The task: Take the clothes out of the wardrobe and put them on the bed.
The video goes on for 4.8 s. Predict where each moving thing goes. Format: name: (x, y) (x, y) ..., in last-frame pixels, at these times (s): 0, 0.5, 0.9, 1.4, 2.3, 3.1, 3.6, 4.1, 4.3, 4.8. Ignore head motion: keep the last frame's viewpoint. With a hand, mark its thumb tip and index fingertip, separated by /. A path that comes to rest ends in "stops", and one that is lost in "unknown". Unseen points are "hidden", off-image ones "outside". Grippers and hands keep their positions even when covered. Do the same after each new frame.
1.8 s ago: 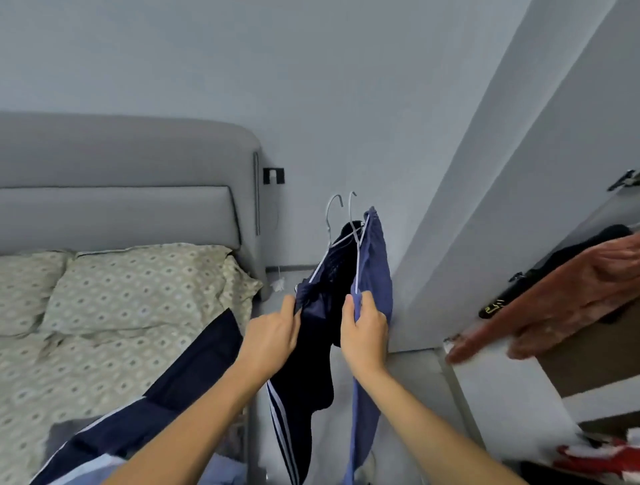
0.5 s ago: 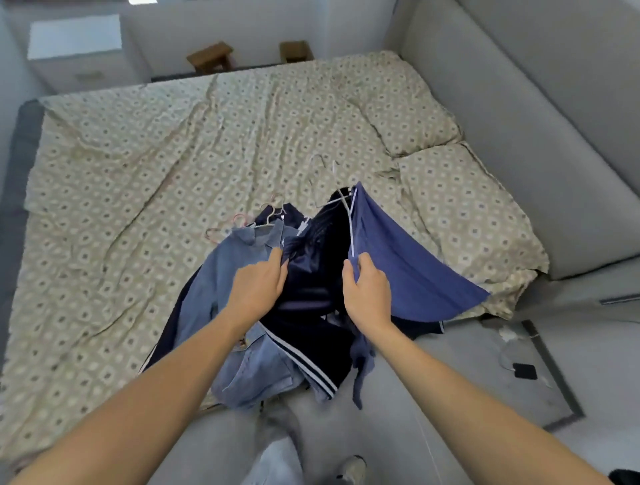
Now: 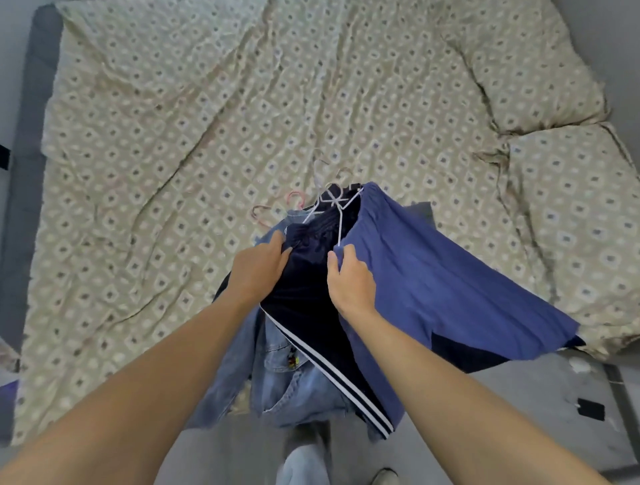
navy garment with white stripes: (310, 310) (331, 375) stops
blue trousers on white hanger: (425, 290) (414, 315) stops
left hand: (285, 245)/(274, 248) (321, 226)/(310, 207) (521, 271)/(495, 206) outside unknown
right hand: (333, 253)/(342, 266) (368, 236)/(380, 218) (609, 273)/(617, 215) outside unknown

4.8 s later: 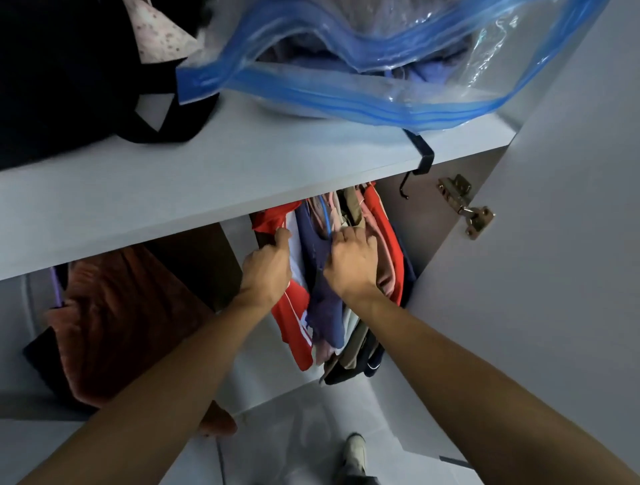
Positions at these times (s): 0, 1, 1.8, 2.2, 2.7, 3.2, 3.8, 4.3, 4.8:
red and white jacket: (288, 285) (246, 292) (293, 381) outside outside outside outside stops
dark purple garment on blue hanger: (320, 290) (296, 305) (356, 463) outside hidden hidden hidden hidden hidden
left hand: (278, 254)/(281, 232) (227, 236)/(217, 237) (290, 431)/(281, 402) outside unknown
right hand: (331, 267)/(339, 249) (294, 231)/(296, 253) (390, 451)/outside outside unknown

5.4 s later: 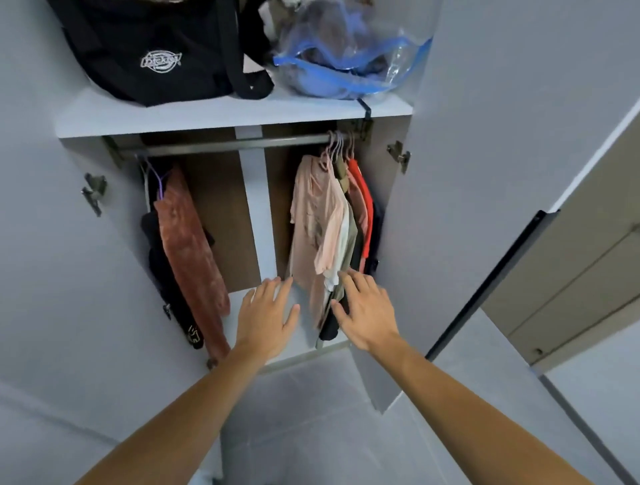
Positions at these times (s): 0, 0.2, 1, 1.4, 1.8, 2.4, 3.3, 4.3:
pale pink printed T-shirt: (315, 220) (315, 220) (315, 220) (318, 229) (308, 240) (282, 252) (267, 267) (330, 291)
white T-shirt: (339, 250) (339, 250) (339, 250) (339, 250) (334, 234) (313, 232) (303, 230) (359, 326)
left hand: (294, 304)/(288, 282) (271, 272)/(263, 253) (328, 195)/(321, 188) (338, 191)/(335, 180) (322, 187)/(321, 175) (285, 186)/(288, 179) (274, 183)/(269, 186) (349, 289)/(344, 289)
right hand: (334, 299)/(341, 274) (306, 262)/(314, 245) (342, 206)/(345, 194) (348, 202)/(347, 200) (341, 201)/(343, 197) (310, 190)/(315, 190) (301, 186)/(304, 196) (375, 306)/(377, 332)

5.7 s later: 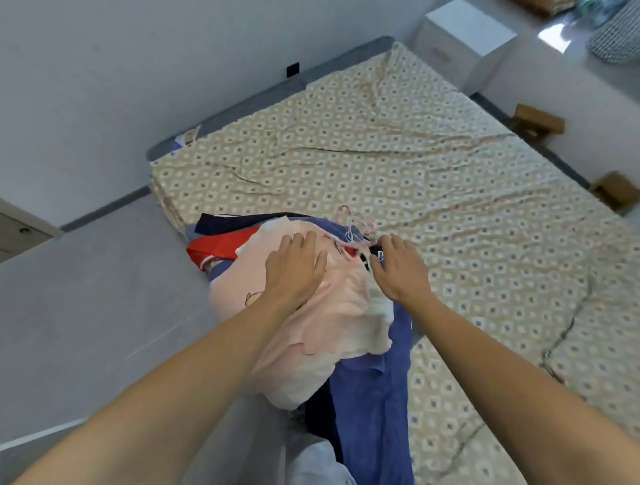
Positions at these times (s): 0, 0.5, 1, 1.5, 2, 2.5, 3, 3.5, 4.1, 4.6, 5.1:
left hand: (320, 250)/(311, 240) (176, 268)/(165, 238) outside outside unknown
right hand: (374, 255)/(383, 252) (211, 259)/(218, 225) outside outside unknown

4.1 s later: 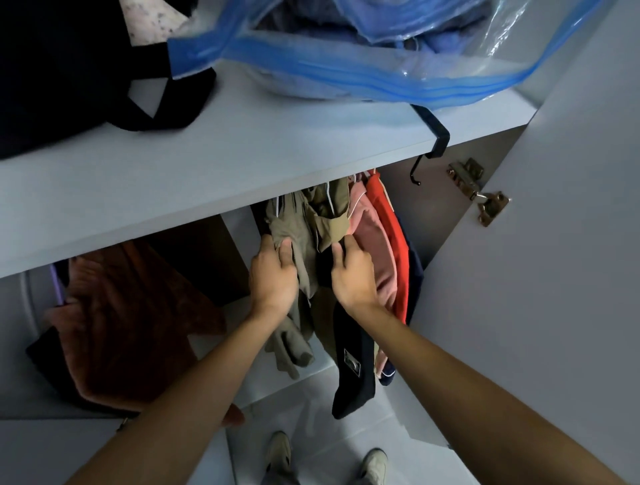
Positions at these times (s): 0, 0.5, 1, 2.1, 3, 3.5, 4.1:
grey-khaki shirt: (292, 280) (301, 309) (321, 370) outside outside stops
black and khaki jacket: (345, 295) (345, 293) (376, 346) outside outside outside hidden
left hand: (283, 239)/(280, 250) (295, 273)/(296, 290) (331, 376)/(324, 402) unknown
right hand: (336, 241)/(335, 246) (348, 254)/(344, 250) (412, 388)/(408, 414) unknown

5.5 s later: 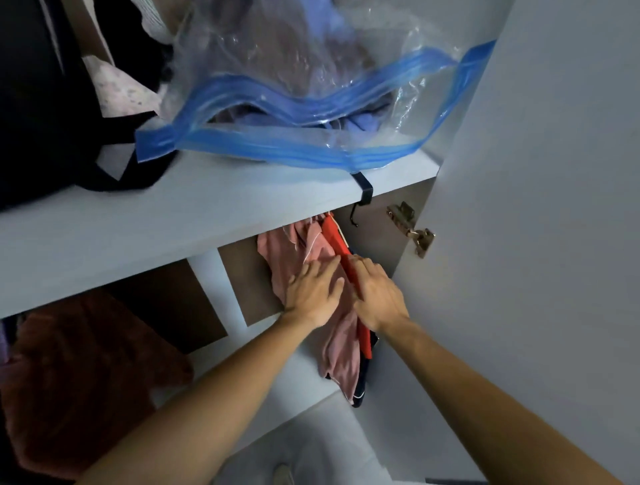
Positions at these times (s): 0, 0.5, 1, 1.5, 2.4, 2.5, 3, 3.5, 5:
pink collared shirt: (315, 290) (297, 295) (271, 306) (254, 327) (250, 323) (255, 325) (269, 330) (267, 374) outside
bright red top: (350, 275) (328, 292) (315, 305) (292, 302) (287, 311) (291, 308) (316, 323) (319, 365) hidden
left hand: (339, 278)/(336, 256) (304, 275)/(304, 259) (282, 270)/(279, 255) (238, 296)/(235, 290) (241, 272)/(230, 263) (241, 269)/(229, 259) (256, 306)/(259, 309) (266, 366)/(267, 368) unknown
right hand: (358, 289)/(353, 256) (339, 274)/(342, 259) (316, 256)/(321, 255) (289, 276)/(298, 273) (275, 245)/(284, 252) (278, 245)/(288, 253) (309, 278)/(316, 284) (324, 332)/(335, 336) unknown

